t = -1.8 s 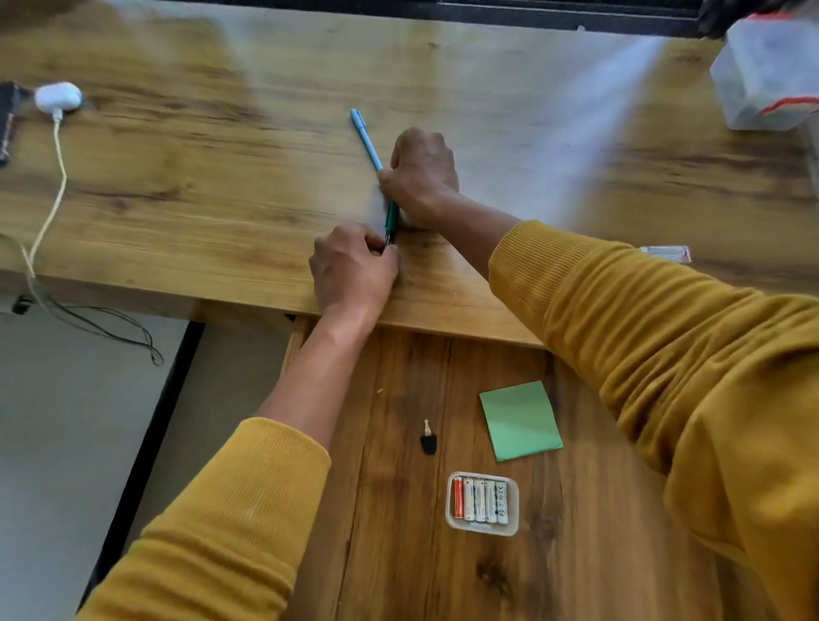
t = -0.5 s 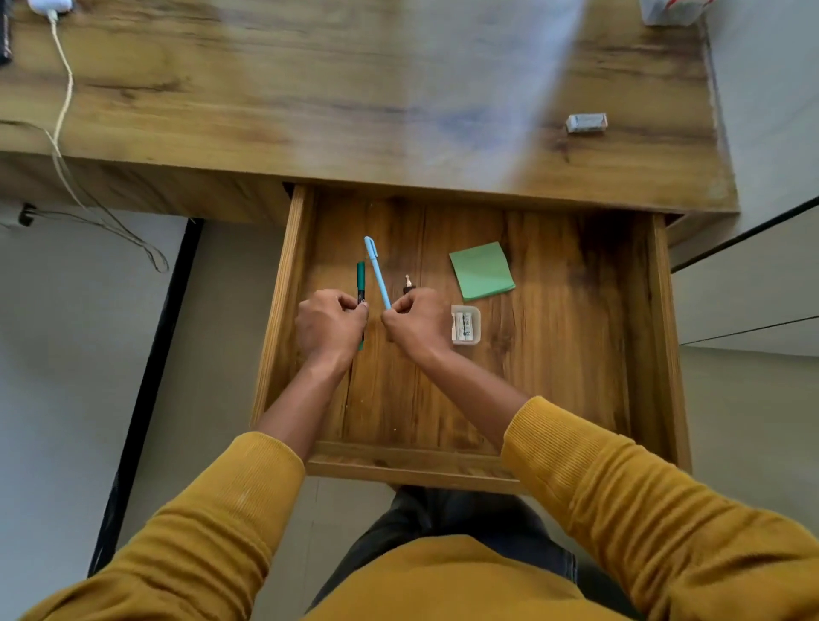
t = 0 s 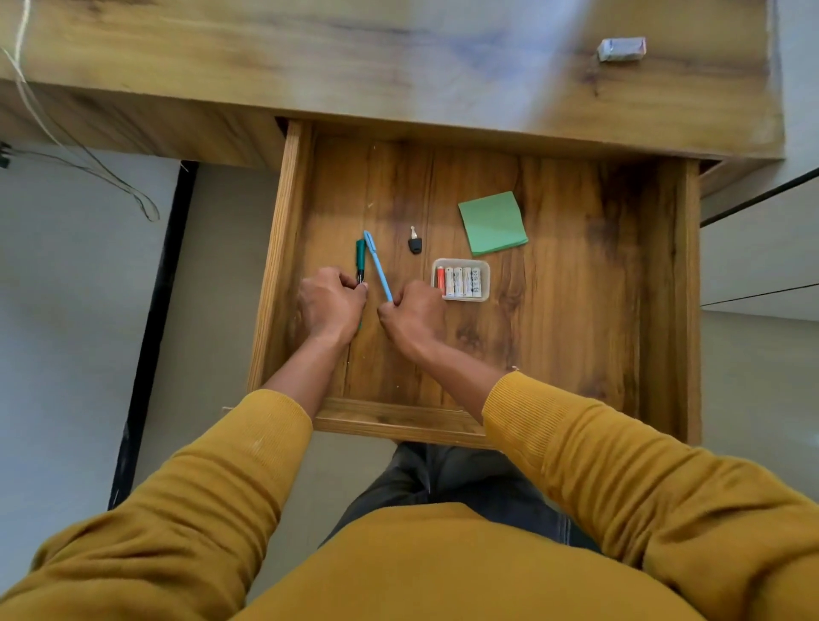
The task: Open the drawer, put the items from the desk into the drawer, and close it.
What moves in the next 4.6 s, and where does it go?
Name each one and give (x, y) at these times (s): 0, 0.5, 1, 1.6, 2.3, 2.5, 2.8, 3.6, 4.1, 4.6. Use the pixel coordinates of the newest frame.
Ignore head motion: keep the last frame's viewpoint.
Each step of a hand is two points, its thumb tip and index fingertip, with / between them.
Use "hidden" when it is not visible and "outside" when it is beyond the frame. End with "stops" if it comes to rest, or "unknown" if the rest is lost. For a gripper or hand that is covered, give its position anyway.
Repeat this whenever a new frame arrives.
green and black marker: (360, 271) (359, 277) (359, 276) (363, 275) (362, 276) (385, 279) stops
white eraser in a sleeve: (622, 50) (622, 50) (622, 50) (622, 50) (622, 50) (622, 50) (622, 50) (617, 48) (602, 57) (545, 167)
left hand: (365, 278)/(357, 283) (361, 278)/(353, 279) (363, 279)/(358, 281) (366, 279)/(361, 279) (363, 278)/(357, 275) (368, 257)/(362, 255) (427, 187)/(422, 186) (571, 121)/(554, 69) (570, 124)/(553, 68) (516, 175)/(514, 145)
right hand: (389, 304)/(396, 305) (374, 293)/(386, 283) (372, 295)/(381, 292) (368, 293)/(382, 280) (372, 286)/(385, 282) (391, 275)/(398, 277) (450, 200)/(455, 207) (605, 65)/(621, 45) (604, 49)/(612, 45) (526, 170)/(541, 164)

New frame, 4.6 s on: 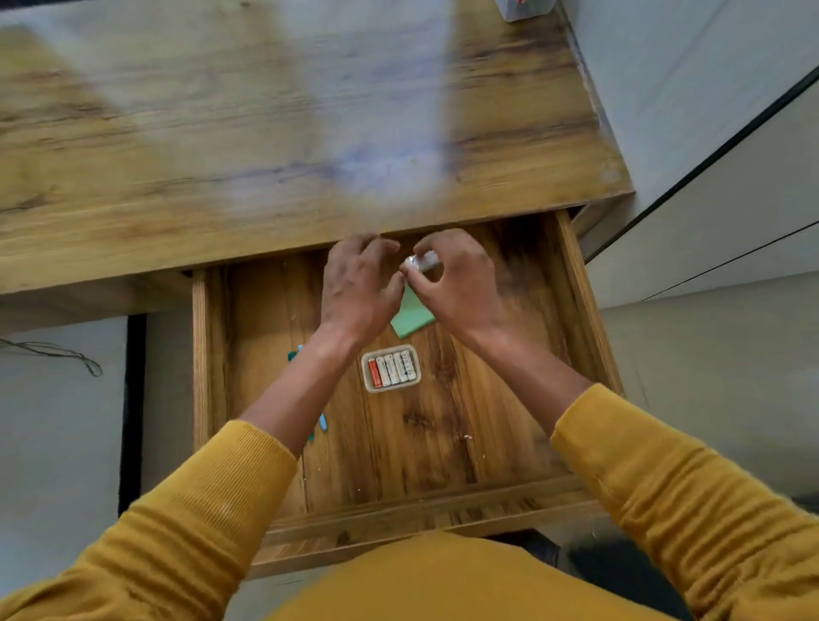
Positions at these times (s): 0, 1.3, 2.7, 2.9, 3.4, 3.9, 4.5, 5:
white eraser in a sleeve: (422, 262) (429, 425) stops
green sticky note pad: (411, 315) (405, 317) (398, 367) stops
wooden desk drawer: (403, 391) (403, 391) (403, 391) (403, 391) (403, 391) (403, 391) (403, 391) (398, 353)
left hand: (402, 273)/(394, 246) (403, 344)/(388, 318) (358, 368)/(358, 374) (355, 362)/(358, 369) (360, 393)/(357, 388) (402, 504)/(402, 498) (400, 501)/(390, 487) (402, 480)/(395, 436)
right hand: (408, 268)/(422, 257) (431, 329)/(426, 304) (416, 363)/(417, 371) (416, 358)/(415, 366) (403, 373)/(408, 372) (419, 511)/(418, 488) (422, 497)/(423, 485) (412, 431)/(416, 422)

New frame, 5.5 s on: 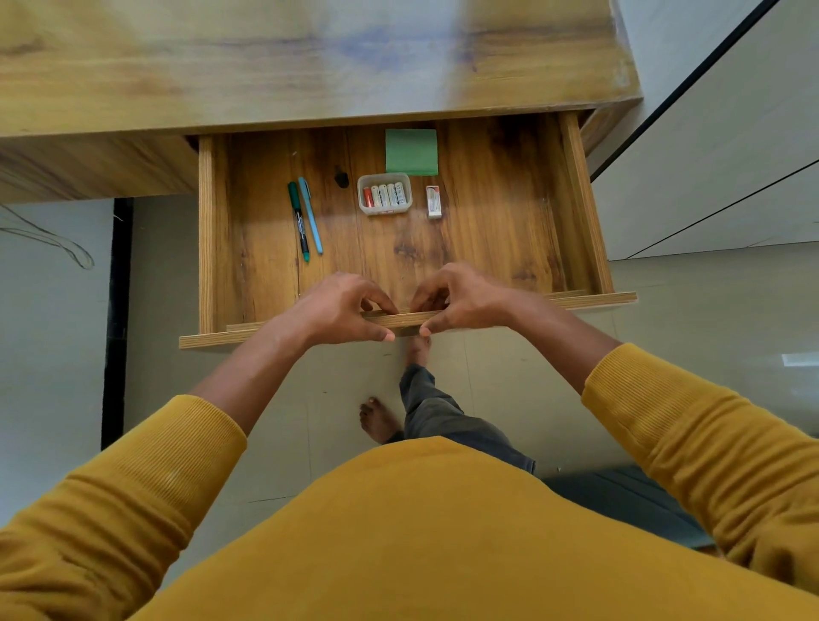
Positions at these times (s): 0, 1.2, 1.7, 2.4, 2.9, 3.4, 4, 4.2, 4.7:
wooden desk drawer: (402, 228) (393, 187) (393, 171) (393, 165) (393, 159) (391, 146) (385, 138) (385, 136) (383, 131)
left hand: (393, 334)/(395, 310) (385, 234)/(358, 130) (382, 209)/(348, 96) (383, 192)/(350, 88) (372, 173)/(344, 93) (370, 152)/(341, 114) (362, 139)/(338, 109) (361, 139)/(336, 108) (366, 123)/(340, 110)
right hand: (422, 330)/(415, 315) (407, 230)/(399, 139) (404, 204)/(390, 91) (401, 188)/(396, 89) (401, 167)/(405, 104) (405, 144)/(416, 105) (411, 132)/(417, 101) (412, 131)/(416, 102) (401, 113)/(417, 105)

